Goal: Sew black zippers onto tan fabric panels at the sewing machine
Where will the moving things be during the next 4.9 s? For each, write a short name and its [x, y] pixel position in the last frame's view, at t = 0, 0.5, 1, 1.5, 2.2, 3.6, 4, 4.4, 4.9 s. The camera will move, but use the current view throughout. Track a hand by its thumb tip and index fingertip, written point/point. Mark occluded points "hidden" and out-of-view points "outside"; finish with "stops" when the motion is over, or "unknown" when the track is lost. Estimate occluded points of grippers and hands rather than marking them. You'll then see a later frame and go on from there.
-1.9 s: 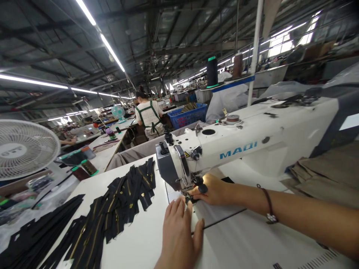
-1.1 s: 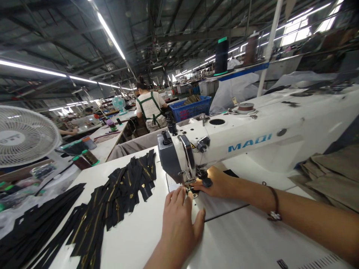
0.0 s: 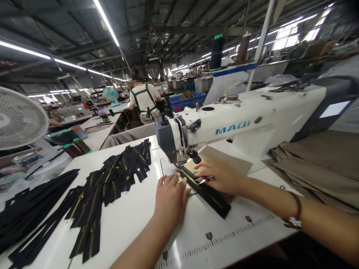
black zipper with gold teeth: [205, 191] [207, 197] [207, 193] [193, 204] [192, 200] [187, 180] [191, 191] [191, 193] [186, 183]
tan fabric panel: [223, 166] [222, 169] [219, 163] [225, 181] [224, 178] [221, 174] [221, 180] [223, 179] [214, 166]
small metal thread snips: [203, 181] [203, 191] [203, 188] [192, 199] [198, 199] [200, 187] [209, 209] [204, 210] [194, 189]
left hand: [187, 189]/[188, 182] [184, 188]/[189, 181] [180, 189]/[188, 178] [180, 185]/[187, 183] [183, 186]/[186, 183] [188, 191]/[189, 192] [193, 216]/[199, 217] [193, 211]/[195, 197] [186, 194]/[188, 182]
right hand: [204, 182]/[199, 183] [202, 188]/[187, 183] [199, 185]/[186, 180] [197, 193]/[183, 185] [200, 195]/[186, 186] [201, 193]/[195, 197] [204, 208]/[199, 209] [203, 203]/[190, 192] [195, 187]/[184, 182]

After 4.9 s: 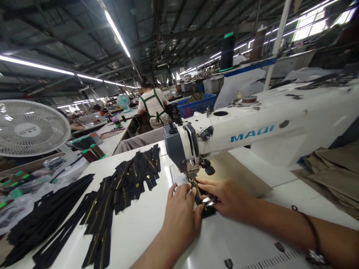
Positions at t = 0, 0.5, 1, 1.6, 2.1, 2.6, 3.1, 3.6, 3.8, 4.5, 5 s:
black zipper with gold teeth: [198, 193] [198, 192] [198, 190] [197, 188] [194, 183] [193, 180] [193, 180] [197, 176] [216, 177] [200, 181] [196, 182]
tan fabric panel: [230, 176] [225, 171] [225, 170] [230, 177] [223, 165] [223, 163] [223, 162] [236, 175] [238, 202] [243, 218] [235, 210]
small metal thread snips: [207, 200] hidden hidden [211, 212] [203, 191] [201, 185] [200, 184] [208, 201] [214, 213] hidden hidden
left hand: [198, 206]/[200, 192] [197, 205]/[201, 193] [198, 203]/[201, 192] [200, 210]/[205, 209] [193, 189]/[193, 192] [186, 184]/[189, 189] [185, 182]/[189, 188] [188, 186]/[192, 188] [196, 198]/[196, 191] [207, 208]/[198, 192] [208, 206]/[198, 190]
right hand: [208, 198]/[196, 192] [201, 182]/[199, 184] [196, 175]/[198, 176] [216, 209]/[205, 203] [204, 189]/[198, 188] [200, 182]/[199, 183] [200, 181]/[199, 183] [210, 197]/[202, 195] [214, 214]/[205, 207] [200, 179]/[201, 182] unknown

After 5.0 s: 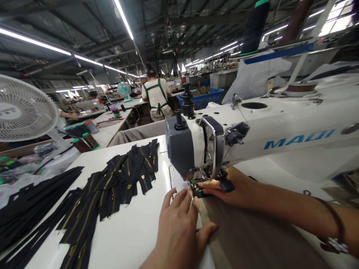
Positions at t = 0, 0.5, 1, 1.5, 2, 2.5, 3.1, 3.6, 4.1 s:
black zipper with gold teeth: [201, 191] [202, 192] [205, 192] [202, 189] [200, 186] [200, 187] [200, 187] [201, 188] [210, 183]
tan fabric panel: [252, 238] [260, 248] [271, 261] [264, 252] [260, 252] [254, 246] [260, 250] [265, 259] [260, 252]
left hand: [215, 225]/[203, 201] [211, 222]/[206, 203] [210, 220]/[207, 206] [209, 218]/[203, 205] [207, 213]/[202, 202] [207, 215]/[203, 202] [209, 214]/[203, 201] [209, 214]/[203, 201] [209, 218]/[203, 203]

